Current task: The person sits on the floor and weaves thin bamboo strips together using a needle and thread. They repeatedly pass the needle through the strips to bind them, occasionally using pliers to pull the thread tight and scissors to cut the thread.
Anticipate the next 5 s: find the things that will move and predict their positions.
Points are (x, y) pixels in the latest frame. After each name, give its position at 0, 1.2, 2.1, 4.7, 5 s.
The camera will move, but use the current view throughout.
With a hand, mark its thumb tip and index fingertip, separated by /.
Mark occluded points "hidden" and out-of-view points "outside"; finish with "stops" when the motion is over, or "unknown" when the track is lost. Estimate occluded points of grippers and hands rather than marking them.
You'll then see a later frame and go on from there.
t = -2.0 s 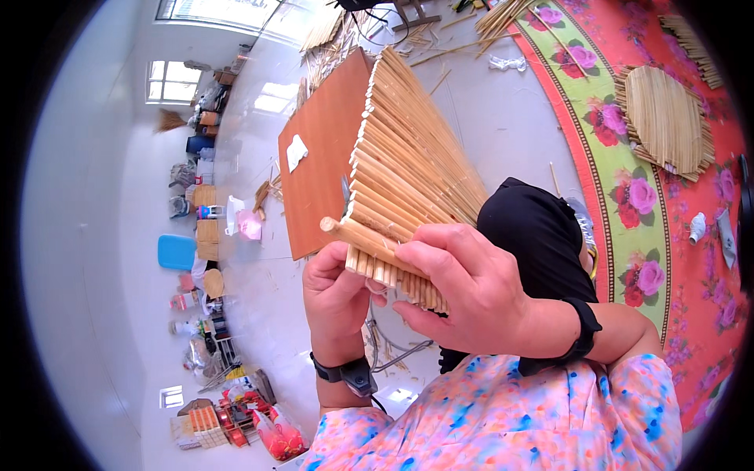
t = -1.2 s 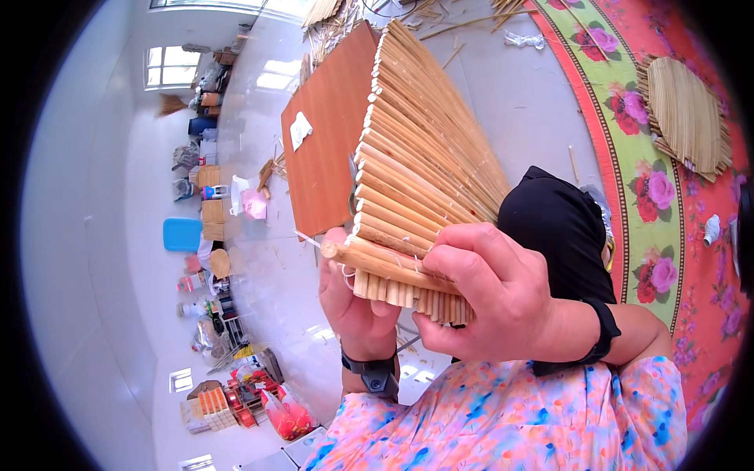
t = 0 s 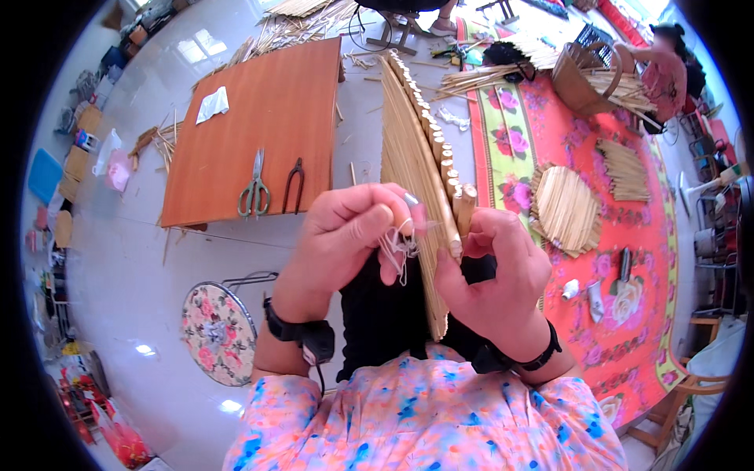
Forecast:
woven bamboo strip panel: (418, 177) (402, 235) (401, 236) (445, 190) (439, 190)
needle with white thread: (403, 241) (352, 320) (384, 331) hidden (427, 237)
left hand: (383, 211)/(402, 230) (336, 334)/(361, 258) (365, 336)/(364, 333) unknown
right hand: (442, 245)/(469, 224) (378, 329)/(385, 320) (393, 340)/(399, 337) (516, 238)/(538, 208) (508, 243)/(530, 210)

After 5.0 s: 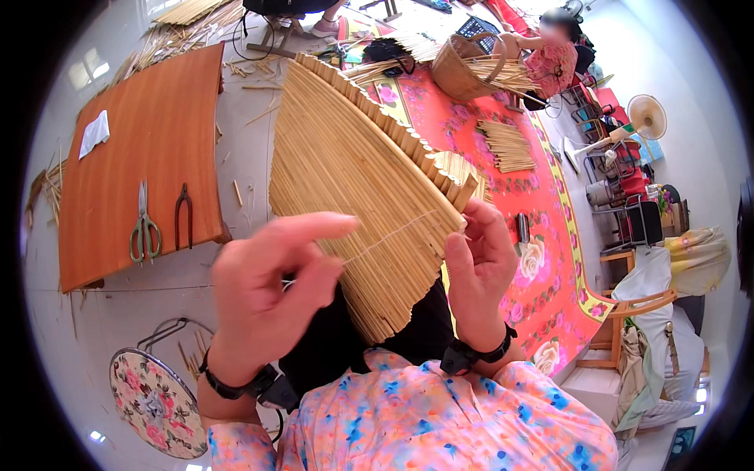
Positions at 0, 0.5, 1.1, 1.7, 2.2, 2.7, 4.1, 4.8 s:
woven bamboo strip panel: (363, 194) (359, 185) (358, 187) (357, 185) (358, 184) (357, 180) (374, 173) (375, 181)
needle with white thread: (371, 247) (418, 216) (419, 216) (422, 218) (426, 220) (420, 221) (382, 238) (391, 243)
left hand: (323, 261)/(334, 222) (375, 238)/(394, 219) (372, 236)/(391, 217) (377, 241)/(395, 223) (377, 245)/(397, 225) (365, 240)/(387, 223) (331, 254)/(348, 241) (345, 246)/(361, 235)
right hand: (441, 234)/(456, 199) (442, 234)/(458, 198) (447, 224)/(464, 206) (454, 223)/(464, 209) (458, 223)/(464, 211) (438, 229)/(458, 210) (371, 251)/(409, 228) (370, 249)/(407, 227)

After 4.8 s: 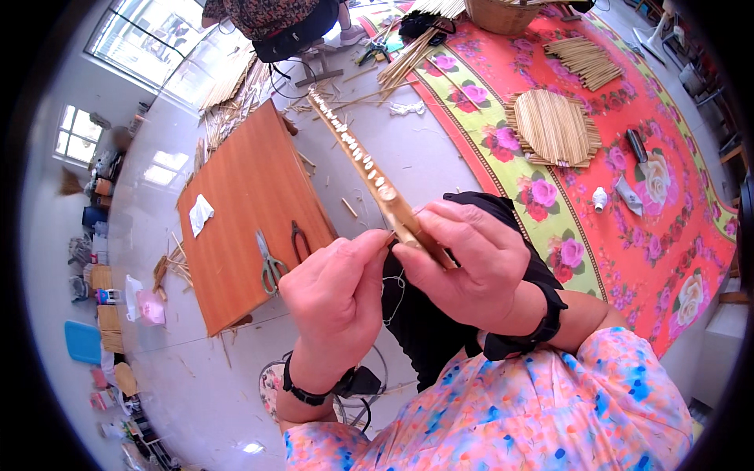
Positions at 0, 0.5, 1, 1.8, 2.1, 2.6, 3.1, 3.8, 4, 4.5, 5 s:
woven bamboo strip panel: (379, 186) (374, 191) (381, 185) (388, 176) (385, 178) (376, 217) (398, 193) (459, 97) (466, 127) (465, 170) (452, 169)
needle with white thread: (392, 241) (383, 242) (391, 237) (427, 203) (448, 189) (400, 220) (400, 220) (400, 220) (400, 220) (400, 220) hidden
left hand: (376, 249)/(380, 237) (368, 255)/(365, 248) (370, 250)/(368, 243) (385, 226)/(369, 213) (381, 222)/(372, 204) (342, 176)/(370, 130) (343, 159)/(327, 134) (460, 155)/(444, 149) (482, 181)/(467, 172) (518, 220)/(503, 189) (488, 236)/(456, 198)
right hand: (400, 245)/(424, 214) (395, 247)/(418, 215) (397, 242)/(419, 209) (406, 239)/(423, 205) (404, 242)/(421, 205) (393, 251)/(398, 218) (412, 146)/(399, 121) (514, 110)/(507, 107) (518, 160)/(514, 141) (536, 190)/(541, 171) (530, 147)/(535, 152)

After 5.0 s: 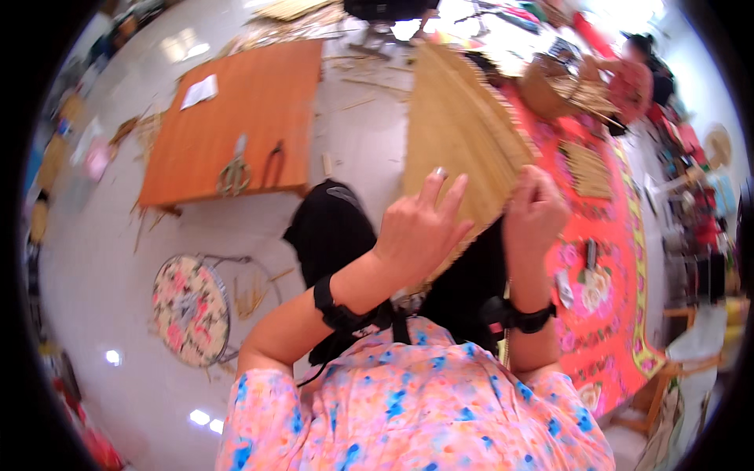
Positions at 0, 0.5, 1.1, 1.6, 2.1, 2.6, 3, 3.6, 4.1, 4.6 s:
woven bamboo strip panel: (459, 153) (451, 153) (459, 138) (435, 126) (430, 122) (428, 118) (430, 138) (442, 143) (438, 142) (434, 143)
needle with white thread: hidden hidden hidden hidden (499, 133) (454, 136) (425, 172) (454, 154) hidden hidden
dark rusty pliers: (275, 162) (275, 162) (277, 153) (443, 169) (468, 161) (433, 161) (378, 185) (267, 156) (270, 159) hidden
left hand: (457, 219)/(452, 173) (271, 176)/(261, 170) (281, 154)/(286, 161) (437, 208)/(425, 205) (459, 201)/(452, 192) (437, 202)/(422, 201) (359, 217)/(351, 214) (271, 169)/(266, 158) (273, 173)/(266, 167) (316, 130)/(307, 100)
right hand: (526, 165)/(524, 176) (543, 148)/(538, 154) (506, 149)/(515, 149) (503, 140)/(500, 140) (501, 139)/(501, 140) (494, 138)/(504, 135) (501, 140)/(508, 133) (471, 169)/(474, 161) (463, 170)/(464, 161) (468, 163)/(457, 162)

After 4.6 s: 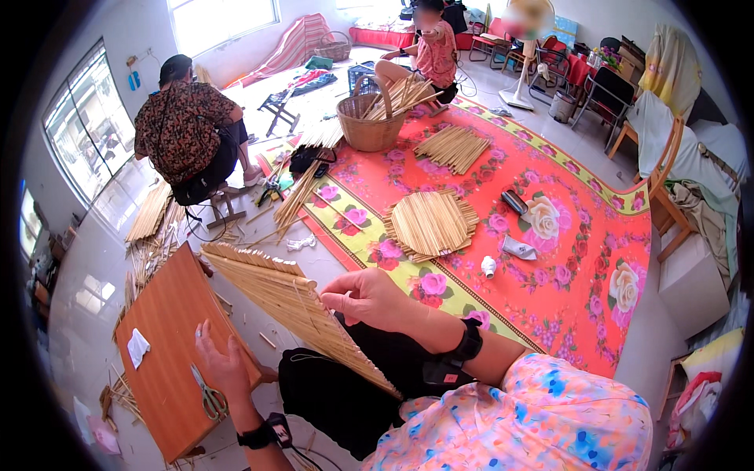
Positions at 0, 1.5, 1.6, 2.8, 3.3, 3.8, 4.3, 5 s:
woven bamboo strip panel: (292, 306) (304, 303) (303, 303) (325, 315) (335, 323) (335, 339) (352, 353) (330, 323)
needle with white thread: hidden (337, 284) (339, 283) (405, 330) (418, 337) (427, 345) (438, 343) (490, 219)
left hand: (231, 341)/(207, 325) (302, 294)/(296, 293) (301, 294)/(295, 293) (282, 288)/(284, 291) (285, 268)/(290, 268) (282, 265)/(285, 273) (314, 268)/(307, 274) (306, 279)/(300, 281)
right hand: (324, 299)/(321, 299) (344, 284)/(344, 292) (347, 286)/(347, 294) (386, 236)/(377, 229) (427, 387)/(418, 377) (414, 394)/(403, 378) (410, 398)/(411, 394) (576, 144)/(603, 142)

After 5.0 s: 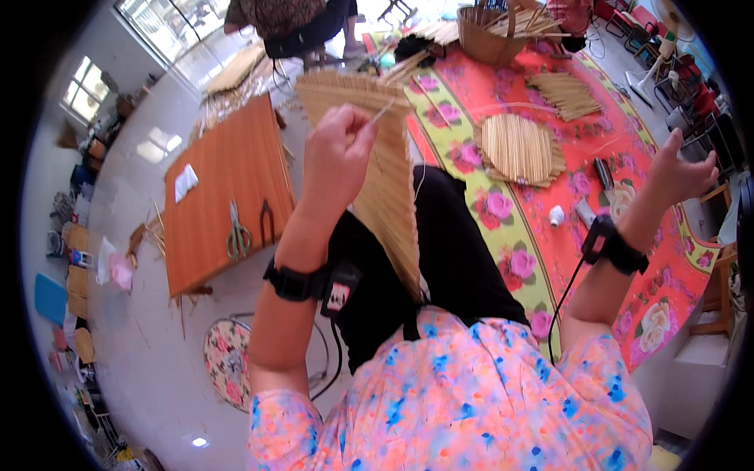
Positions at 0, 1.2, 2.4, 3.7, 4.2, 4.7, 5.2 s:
woven bamboo strip panel: (379, 177) (357, 167) (352, 145) (342, 160) stops
needle with white thread: (577, 153) (369, 126) (263, 238) (340, 142) (277, 173) (265, 177) (214, 286)
left hand: (371, 123)/(364, 125) (309, 124)/(315, 133) (183, 315)/(179, 320) (321, 143)/(323, 152) (239, 204)/(247, 223) (221, 212)/(232, 223) (147, 345)/(154, 355)
right hand: (681, 128)/(706, 145) (386, 127)/(390, 141) (380, 131)/(396, 118) (491, 77)/(486, 91) (427, 70)/(443, 79) (444, 46)/(432, 65) (387, 106)/(380, 84)

